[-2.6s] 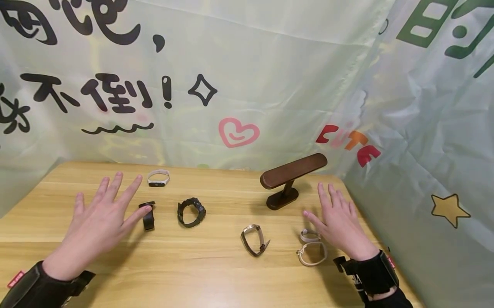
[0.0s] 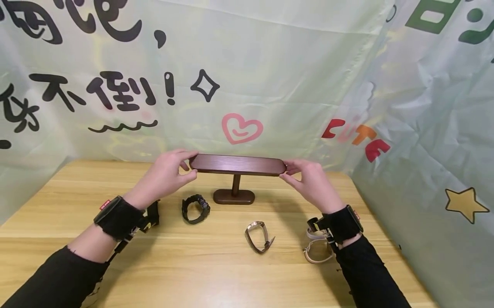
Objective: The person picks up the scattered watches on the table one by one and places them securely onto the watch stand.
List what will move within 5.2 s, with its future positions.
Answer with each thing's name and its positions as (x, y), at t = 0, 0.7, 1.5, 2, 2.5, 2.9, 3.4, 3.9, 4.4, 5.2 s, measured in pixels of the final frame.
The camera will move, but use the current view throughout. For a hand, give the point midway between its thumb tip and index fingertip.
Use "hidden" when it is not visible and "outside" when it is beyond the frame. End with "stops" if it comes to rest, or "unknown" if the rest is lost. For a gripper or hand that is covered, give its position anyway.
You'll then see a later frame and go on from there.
white-dial watch with brown strap: (259, 237) (259, 237) (259, 237) (259, 237) (260, 238) (258, 232) (251, 219) (245, 212) (239, 212) (234, 214)
left hand: (200, 162) (190, 161) (186, 162) (198, 175) (205, 185) (209, 191) (214, 197) (226, 209) (234, 213) (240, 217)
right hand: (287, 170) (278, 172) (277, 206) (268, 233) (265, 231) (263, 224) (258, 213) (255, 207) (249, 206) (245, 207)

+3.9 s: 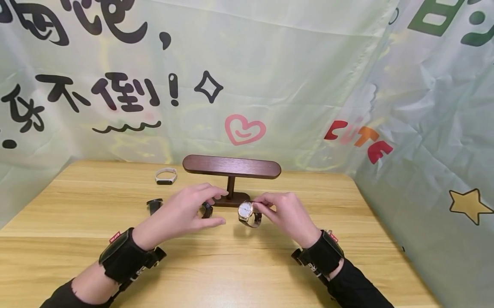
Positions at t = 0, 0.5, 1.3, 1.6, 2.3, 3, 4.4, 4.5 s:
white-dial watch with brown strap: (248, 213) (243, 213) (238, 214) (235, 212) (222, 202) (196, 180) (174, 163) (176, 163)
left hand: (230, 209) (238, 214) (243, 217) (241, 215) (229, 205) (201, 183) (179, 165) (181, 164)
right hand: (258, 207) (253, 207) (248, 207) (246, 205) (236, 196) (262, 178) (275, 171) (275, 171)

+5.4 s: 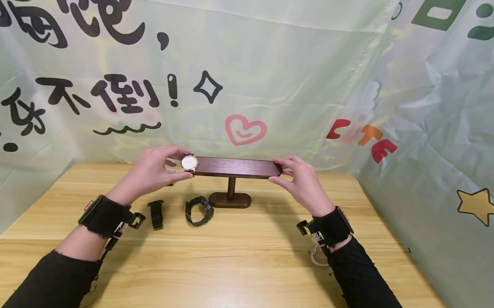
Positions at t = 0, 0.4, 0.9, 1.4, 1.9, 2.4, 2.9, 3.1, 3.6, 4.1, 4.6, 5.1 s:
white-dial watch with brown strap: (189, 163) (195, 164) (206, 165) (215, 166) (222, 166) (227, 166) stops
left hand: (194, 166) (199, 167) (210, 168) (220, 169) (227, 170) (232, 170) (232, 170) (232, 170) (228, 167) (209, 191) (205, 202) (206, 201)

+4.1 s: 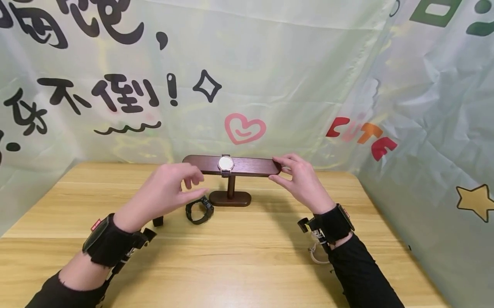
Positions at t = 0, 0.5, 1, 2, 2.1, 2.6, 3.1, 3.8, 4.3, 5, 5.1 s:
chunky black sports watch: (200, 210) (200, 210) (200, 210) (202, 209) (202, 208) (204, 208) (208, 208) (215, 205) (225, 203) (231, 199) (232, 199)
left hand: (208, 189) (205, 200) (206, 200) (206, 212) (206, 213) (207, 211) (211, 210) (217, 208) (226, 205) (231, 202) (231, 202)
right hand: (276, 168) (276, 167) (276, 168) (262, 187) (260, 191) (256, 200) (254, 203) (249, 205) (244, 201) (237, 202) (236, 202)

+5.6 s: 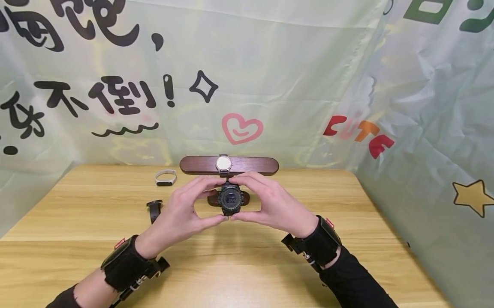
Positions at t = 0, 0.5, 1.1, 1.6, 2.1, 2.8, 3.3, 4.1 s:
chunky black sports watch: (230, 198) (230, 199) (238, 191) (245, 185) (252, 178) (261, 173) (269, 169) (279, 165)
left hand: (229, 202) (230, 200) (224, 193) (217, 187) (207, 179) (202, 179) (201, 179) (196, 173)
right hand: (234, 202) (234, 201) (242, 194) (249, 188) (257, 182) (266, 176) (273, 171) (283, 168)

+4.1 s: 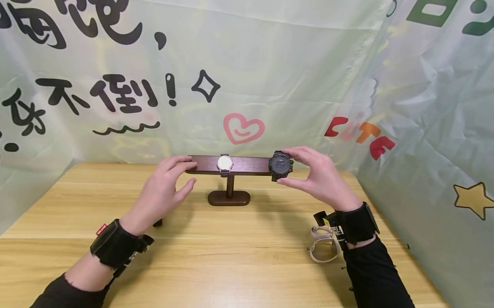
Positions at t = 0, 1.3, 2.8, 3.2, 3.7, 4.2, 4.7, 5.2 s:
chunky black sports watch: (280, 165) (289, 163) (266, 166) (255, 167) (247, 166) stops
right hand: (284, 168) (292, 166) (269, 169) (258, 168) (251, 169) stops

